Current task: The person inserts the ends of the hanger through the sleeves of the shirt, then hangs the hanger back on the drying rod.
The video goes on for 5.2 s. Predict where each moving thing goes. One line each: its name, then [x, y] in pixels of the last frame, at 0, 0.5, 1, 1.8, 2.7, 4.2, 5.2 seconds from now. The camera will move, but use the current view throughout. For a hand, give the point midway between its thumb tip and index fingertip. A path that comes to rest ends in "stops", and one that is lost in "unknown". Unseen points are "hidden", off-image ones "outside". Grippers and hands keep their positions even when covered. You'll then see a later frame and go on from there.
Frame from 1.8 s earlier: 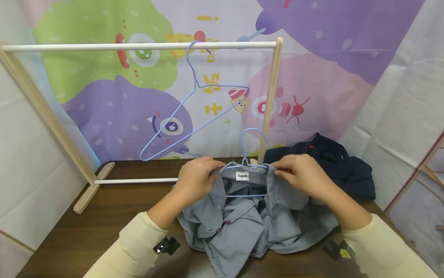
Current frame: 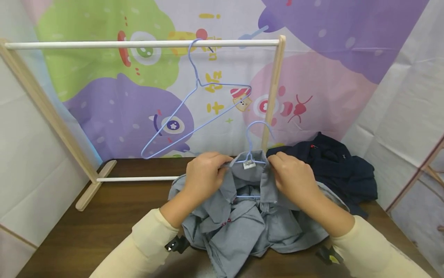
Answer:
gray button-up shirt: [250, 215] [249, 213] [244, 209] [213, 207] [181, 218] [140, 224] [124, 203]
light blue wire hanger: [250, 159] [253, 157] [236, 148] [184, 144] [129, 161] [91, 172] [88, 138]
left hand: [227, 162] [212, 169] [195, 164] [150, 168] [104, 180] [62, 198] [54, 169]
right hand: [267, 162] [271, 161] [277, 154] [292, 155] [279, 139] [261, 122] [260, 122]

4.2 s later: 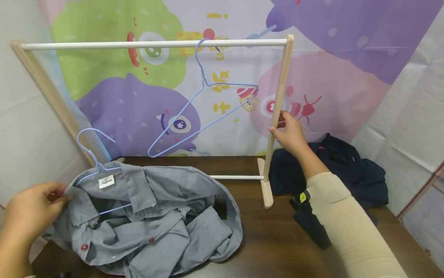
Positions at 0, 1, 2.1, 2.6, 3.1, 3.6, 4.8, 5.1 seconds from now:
gray button-up shirt: [146, 221] [132, 199] [118, 167] [110, 151] [114, 150] [123, 159] [118, 156] [118, 156]
light blue wire hanger: [100, 169] [98, 136] [84, 91] [84, 74] [93, 73] [107, 86] stops
left hand: [72, 193] [65, 166] [46, 126] [46, 110] [57, 106] [74, 116] [128, 144] [156, 164]
right hand: [267, 122] [267, 122] [267, 123] [267, 123] [267, 123] [267, 123] [277, 132] [274, 150]

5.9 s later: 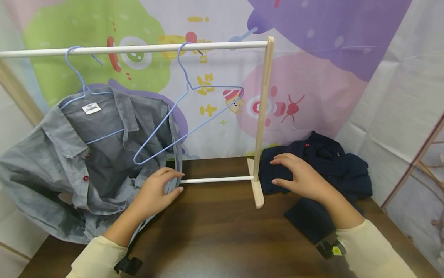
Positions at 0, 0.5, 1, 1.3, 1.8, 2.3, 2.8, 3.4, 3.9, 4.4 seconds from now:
navy blue shirt: [325, 171] [325, 171] [325, 171] [325, 171] [325, 171] [325, 171] [320, 177] [318, 177] [317, 177] [316, 183]
left hand: [183, 180] [208, 185] [236, 186] [250, 184] [268, 184] [282, 181] [284, 169] [280, 170] [279, 187] [284, 195]
right hand: [268, 171] [285, 175] [306, 173] [321, 172] [334, 170] [340, 166] [344, 163] [338, 163] [334, 170] [336, 176]

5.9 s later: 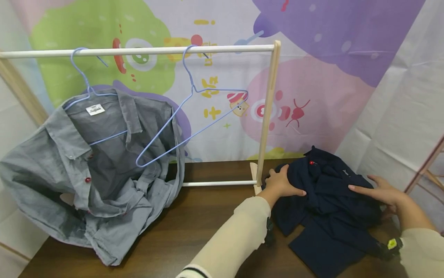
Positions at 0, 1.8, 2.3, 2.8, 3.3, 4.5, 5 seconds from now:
navy blue shirt: [326, 201] [323, 198] [318, 196] [303, 195] [284, 197] [231, 195] [236, 193]
left hand: [290, 177] [287, 183] [283, 184] [269, 184] [251, 189] [199, 196] [203, 203]
right hand: [351, 178] [336, 179] [330, 177] [315, 177] [296, 176] [239, 170] [250, 161]

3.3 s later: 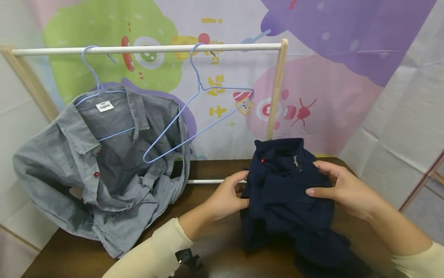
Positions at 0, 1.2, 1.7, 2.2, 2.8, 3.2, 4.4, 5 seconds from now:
navy blue shirt: [289, 196] [235, 193] [241, 191] [257, 204] [255, 215] stops
left hand: [256, 187] [204, 193] [208, 200] [209, 217] [199, 229] [200, 228] [226, 170] [223, 173]
right hand: [301, 175] [244, 168] [255, 159] [273, 170] [276, 187] [278, 186] [280, 187] [293, 181]

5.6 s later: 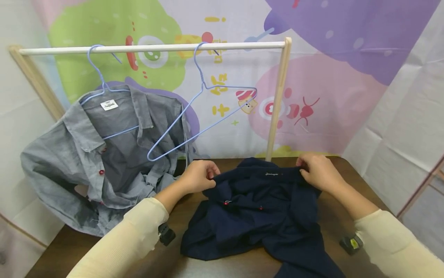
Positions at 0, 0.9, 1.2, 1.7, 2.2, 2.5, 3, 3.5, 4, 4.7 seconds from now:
light blue wire hanger: [204, 88] [204, 88] [204, 88] [204, 88] [204, 88] [204, 88] [204, 78] [197, 78] [193, 102] [215, 149]
left hand: [215, 177] [210, 176] [202, 166] [185, 137] [180, 118] [179, 121] [175, 113] [167, 113] [160, 133] [171, 166]
right hand: [294, 168] [298, 192] [303, 192] [305, 189] [304, 188] [304, 187] [303, 189] [304, 189] [304, 189] [307, 186]

